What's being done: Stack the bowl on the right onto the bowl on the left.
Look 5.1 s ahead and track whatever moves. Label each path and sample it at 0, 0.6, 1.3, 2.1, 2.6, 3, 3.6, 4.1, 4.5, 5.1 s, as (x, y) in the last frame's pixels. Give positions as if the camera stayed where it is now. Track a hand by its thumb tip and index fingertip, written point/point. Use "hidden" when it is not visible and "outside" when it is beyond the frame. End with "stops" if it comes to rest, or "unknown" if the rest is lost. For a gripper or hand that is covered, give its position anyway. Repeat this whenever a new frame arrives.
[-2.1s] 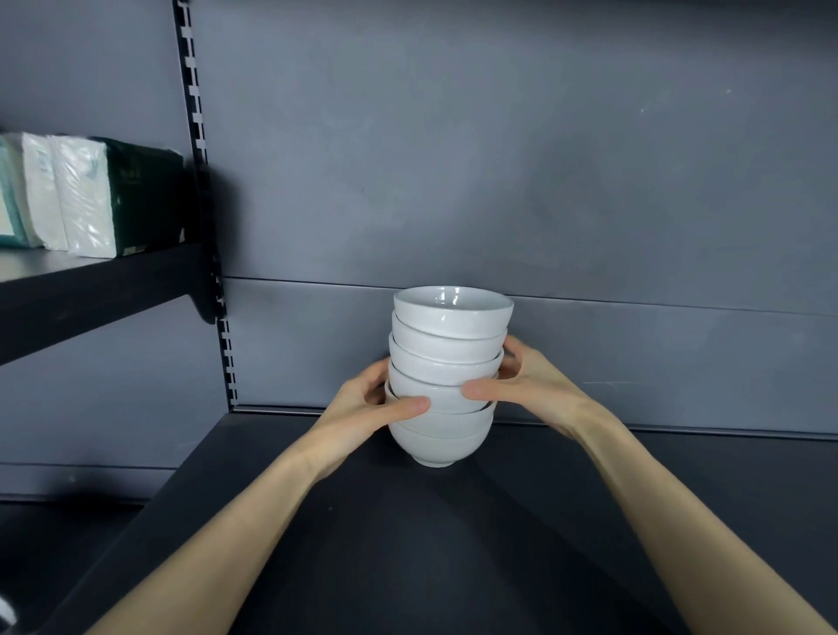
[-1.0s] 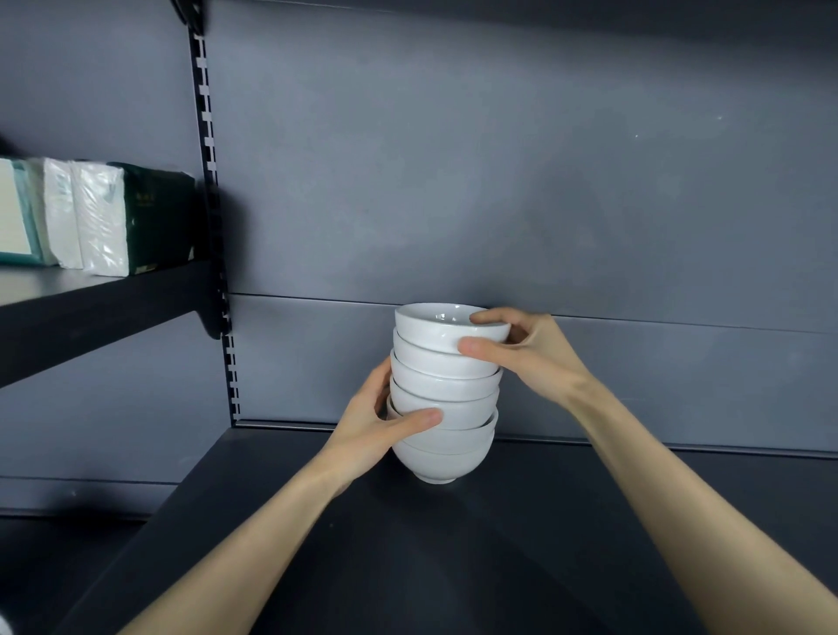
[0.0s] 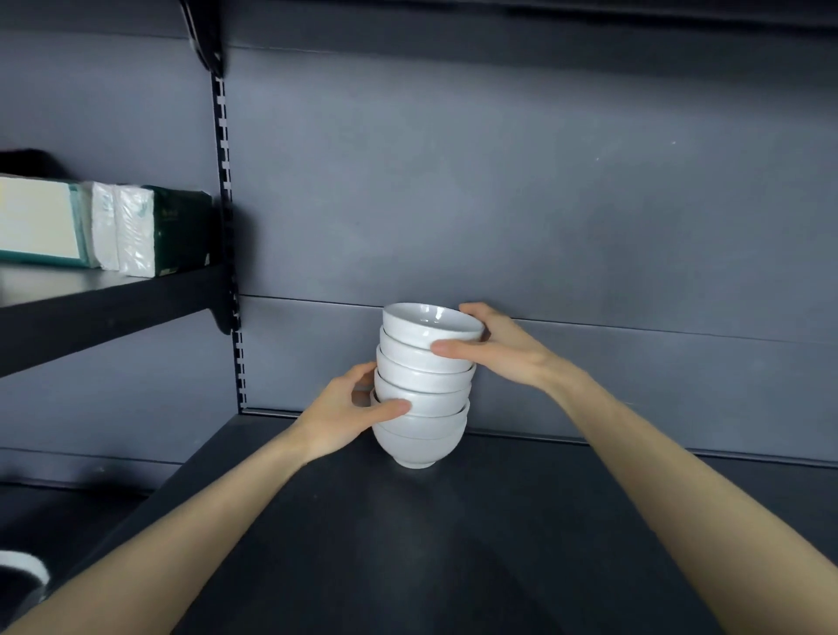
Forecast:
left hand: (407, 406)/(392, 367) (420, 360)/(407, 320) outside outside outside outside outside outside outside outside
right hand: (430, 346)/(453, 307) (544, 339)/(553, 293) outside outside outside outside outside outside outside outside

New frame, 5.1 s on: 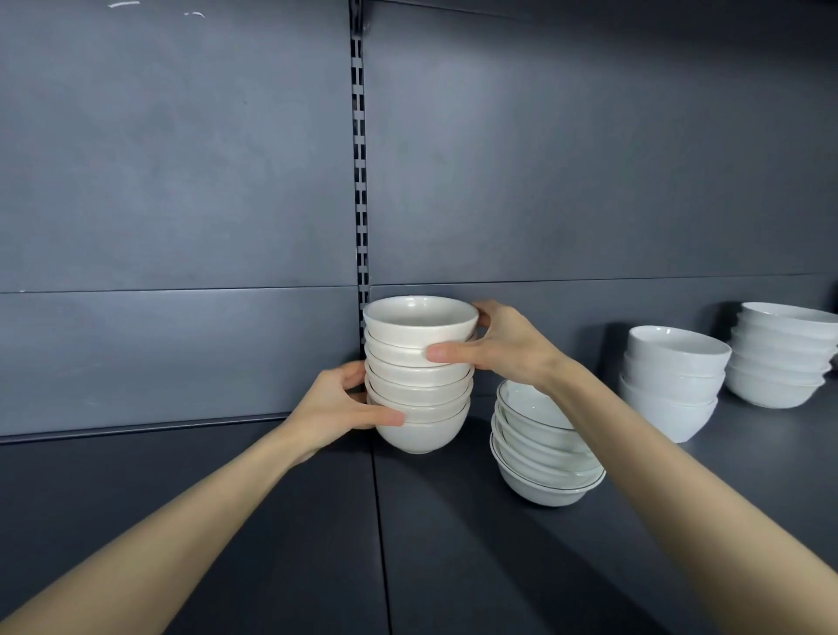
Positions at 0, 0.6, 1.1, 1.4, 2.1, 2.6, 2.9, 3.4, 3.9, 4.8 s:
stack of cream bowls: (419, 373) (419, 373) (416, 371) (389, 342) (250, 433) outside hidden hidden hidden outside
left hand: (399, 421)/(398, 369) (418, 442)/(400, 367) (412, 439)/(401, 378) (394, 412)/(381, 349) (259, 557)/(248, 434) outside unknown
right hand: (427, 352)/(445, 320) (426, 367)/(449, 312) (431, 372)/(425, 327) (403, 331)/(414, 284) (274, 404)/(294, 320) unknown

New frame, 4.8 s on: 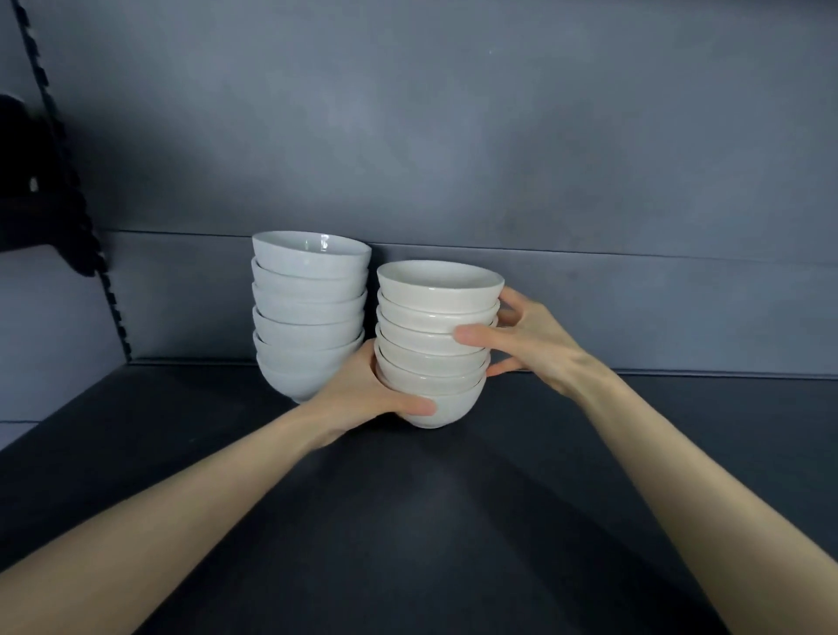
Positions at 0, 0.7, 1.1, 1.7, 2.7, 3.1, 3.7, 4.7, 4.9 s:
stack of cream bowls: (436, 343) (429, 326) (427, 324) (428, 324) (432, 326) (432, 326) (432, 326) hidden hidden
left hand: (429, 411)/(424, 345) (424, 388)/(402, 338) (421, 382)/(398, 333) (418, 380)/(398, 333) (411, 393)/(394, 372) (485, 434)/(465, 368) outside outside outside
right hand: (453, 336)/(459, 290) (451, 327)/(462, 278) (454, 326)/(468, 282) (454, 323)/(468, 278) (464, 341)/(478, 294) (604, 412)/(603, 350) outside outside outside

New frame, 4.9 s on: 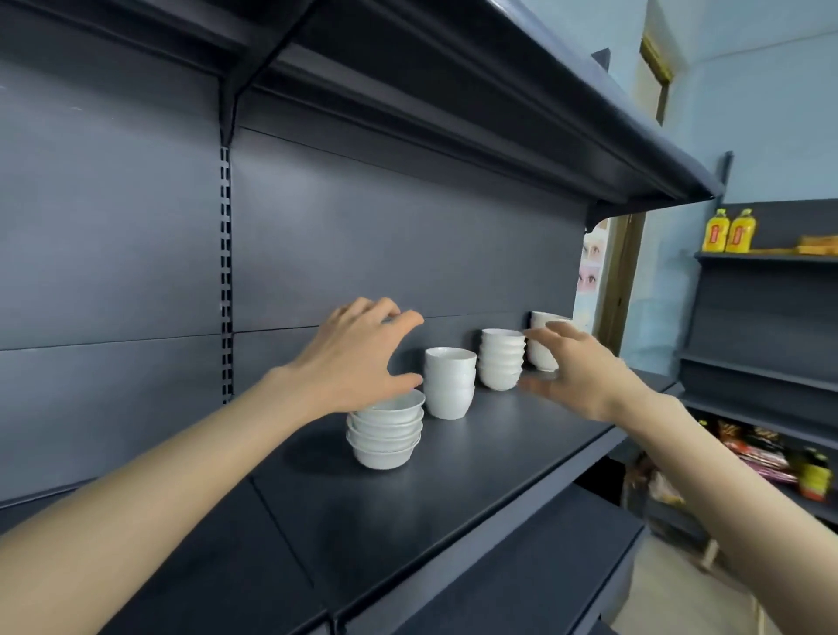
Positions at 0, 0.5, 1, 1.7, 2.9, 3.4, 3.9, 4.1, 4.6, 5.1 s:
taller stack of ivory bowls: (546, 336) (546, 336) (546, 336) (546, 336) (552, 337) (553, 337) (551, 337) (555, 337) (575, 323) (592, 339)
left hand: (430, 368)/(428, 309) (554, 354)/(545, 318) (582, 337)/(576, 299) (575, 335)/(563, 310) (573, 326)/(541, 318) (574, 325)/(541, 316) (562, 340)/(548, 327) (565, 338)/(551, 325) (593, 320)/(578, 312) (632, 330)/(589, 320)
right hand: (513, 378)/(520, 326) (593, 357)/(596, 322) (605, 336)/(602, 306) (588, 341)/(583, 320) (563, 353)/(543, 337) (563, 354)/(546, 337) (561, 360)/(555, 337) (563, 358)/(560, 337) (588, 344)/(576, 320) (612, 366)/(593, 334)

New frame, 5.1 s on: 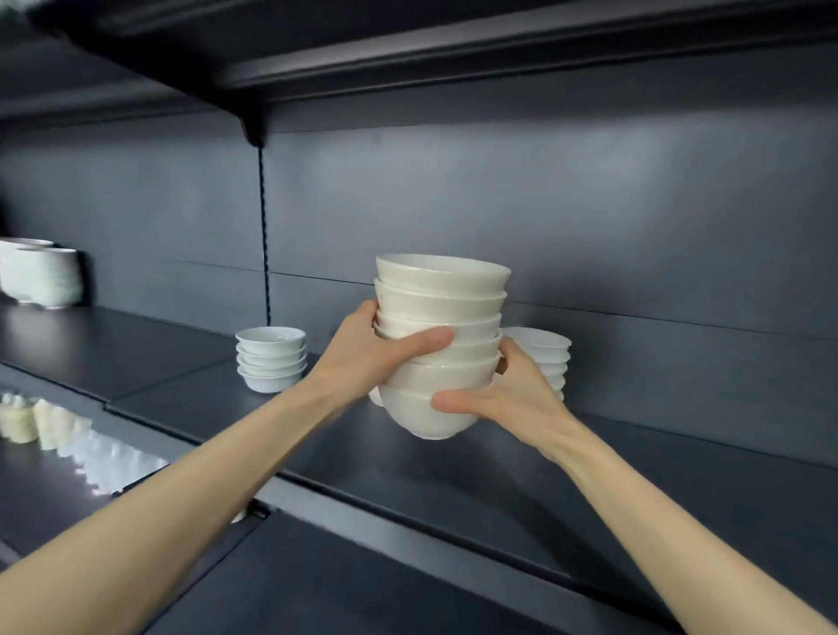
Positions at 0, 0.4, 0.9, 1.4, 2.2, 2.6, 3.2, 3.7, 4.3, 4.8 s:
taller stack of ivory bowls: (439, 344) (184, 344) (28, 316) (15, 281) (61, 278) (81, 275) (77, 282) (83, 282) (90, 284) (91, 284)
left hand: (460, 339)/(420, 303) (142, 333)/(152, 303) outside outside (20, 264)/(29, 256) (43, 261)/(56, 253) (38, 272)/(61, 263) (45, 275)/(64, 260) (41, 271)/(54, 260) (29, 266)/(54, 263)
right hand: (434, 405)/(455, 339) (156, 408)/(190, 335) outside/(47, 304) outside/(21, 274) (25, 298)/(49, 271) (38, 286)/(82, 270) (45, 297)/(49, 275) (43, 297)/(52, 272) (49, 298)/(84, 286) (48, 297)/(85, 287)

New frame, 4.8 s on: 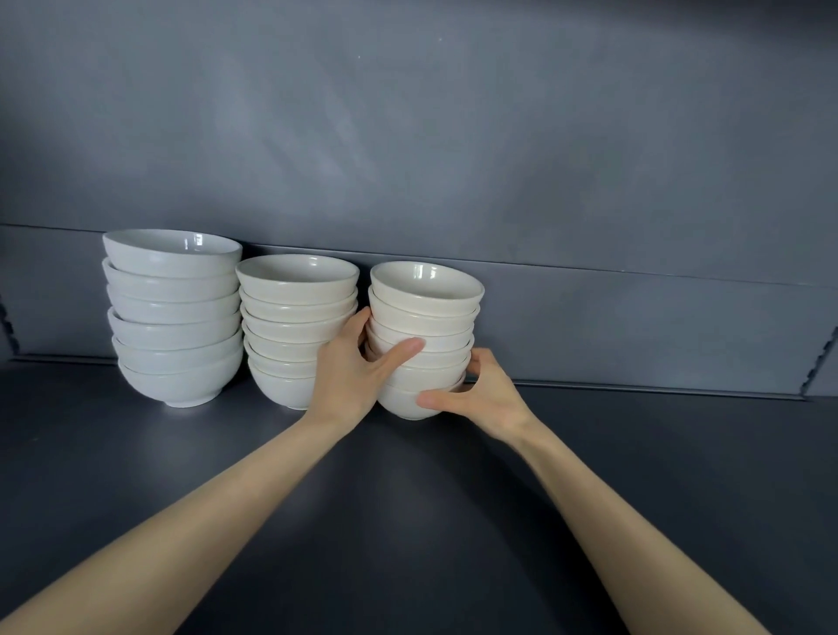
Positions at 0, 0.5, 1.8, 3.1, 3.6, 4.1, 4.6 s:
taller stack of ivory bowls: (422, 339) (426, 340) (423, 340) (403, 326) (403, 326) hidden hidden
left hand: (424, 339)/(395, 310) (427, 306)/(390, 265) (435, 314)/(383, 269) (716, 367)/(704, 254) outside outside outside
right hand: (418, 400)/(452, 353) (419, 400)/(450, 352) (419, 398)/(451, 351) outside outside outside outside

